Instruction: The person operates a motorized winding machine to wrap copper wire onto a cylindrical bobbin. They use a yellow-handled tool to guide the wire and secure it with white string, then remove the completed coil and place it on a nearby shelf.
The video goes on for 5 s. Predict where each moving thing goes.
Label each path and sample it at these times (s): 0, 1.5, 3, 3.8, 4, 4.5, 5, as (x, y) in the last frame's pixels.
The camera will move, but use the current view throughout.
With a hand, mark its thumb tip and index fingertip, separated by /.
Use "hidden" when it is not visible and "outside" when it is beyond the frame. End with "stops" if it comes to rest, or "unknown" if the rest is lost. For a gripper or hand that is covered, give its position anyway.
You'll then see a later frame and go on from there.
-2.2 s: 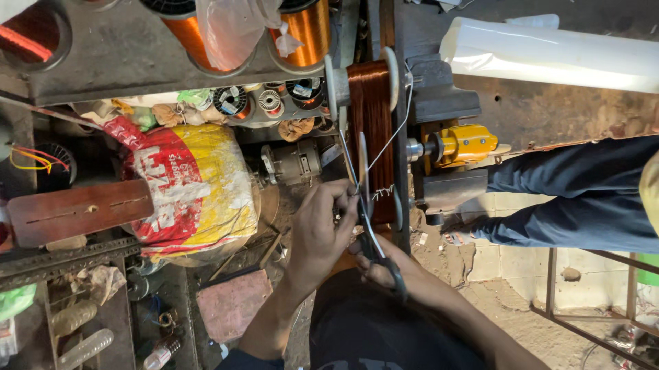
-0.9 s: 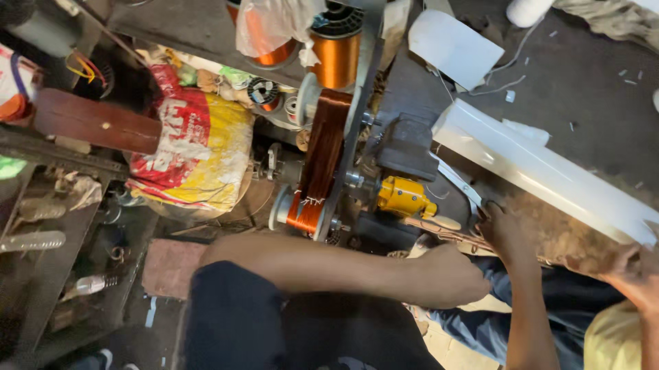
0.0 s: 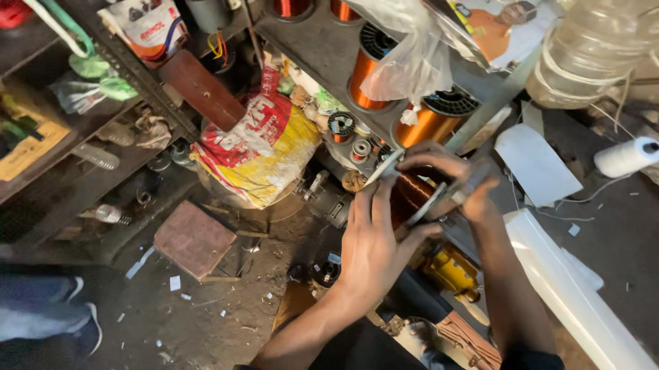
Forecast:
winding former with copper coil: (414, 193) (401, 214) (387, 231) (435, 230) (433, 221) stops
yellow crank handle: (471, 304) (471, 304) hidden hidden hidden hidden (495, 313)
left hand: (436, 231)/(385, 175) (336, 248)/(340, 230) (383, 273)/(353, 238) (346, 291)/(354, 287) (340, 278)/(348, 280) (350, 270)/(353, 272) (340, 282)/(343, 281)
right hand: (499, 187)/(404, 165) (388, 223)/(367, 218) (356, 208)/(365, 218) (376, 315)/(388, 299) (378, 305)/(375, 291) (476, 315)/(475, 302) (483, 327)/(487, 323)

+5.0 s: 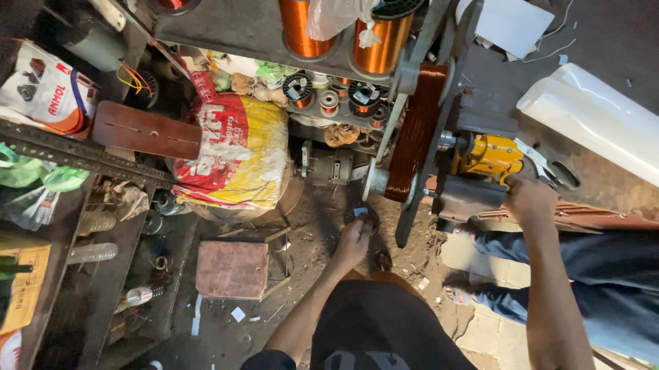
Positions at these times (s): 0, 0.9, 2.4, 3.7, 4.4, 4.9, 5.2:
winding former with copper coil: (418, 132) (410, 119) (419, 127) (419, 124) (418, 126) (423, 113) (409, 123)
yellow crank handle: (511, 175) (504, 177) (506, 153) (505, 156) (526, 127) (510, 168) (533, 141)
right hand: (507, 191)/(509, 187) (518, 183)/(521, 191) (503, 168)/(510, 162) (511, 175)/(512, 173) (536, 119)/(545, 115) (535, 175)/(528, 186) (576, 114)/(571, 126)

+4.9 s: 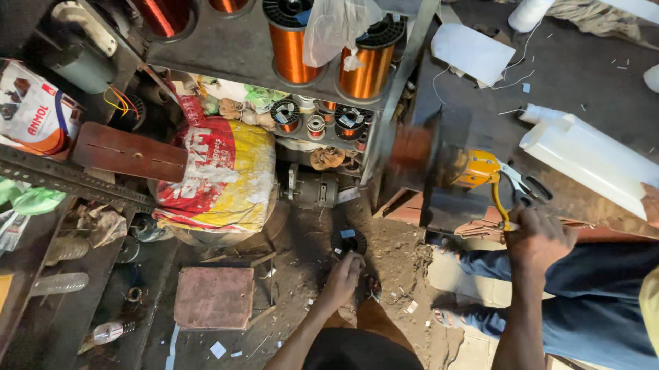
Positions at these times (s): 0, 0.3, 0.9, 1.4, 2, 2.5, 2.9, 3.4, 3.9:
winding former with copper coil: (414, 148) (401, 157) (407, 132) (405, 154) (401, 142) (406, 157) (415, 136) (406, 166) (401, 131)
yellow crank handle: (499, 202) (520, 176) (492, 186) (522, 171) (492, 204) (516, 164) (493, 180) (516, 168) (487, 179)
right hand: (524, 210)/(518, 221) (558, 153)/(554, 164) (501, 199)/(498, 200) (546, 158)/(545, 161) (509, 219)/(506, 219) (527, 150)/(537, 145) (502, 199)/(499, 196) (538, 148)/(544, 149) (495, 195)/(491, 192)

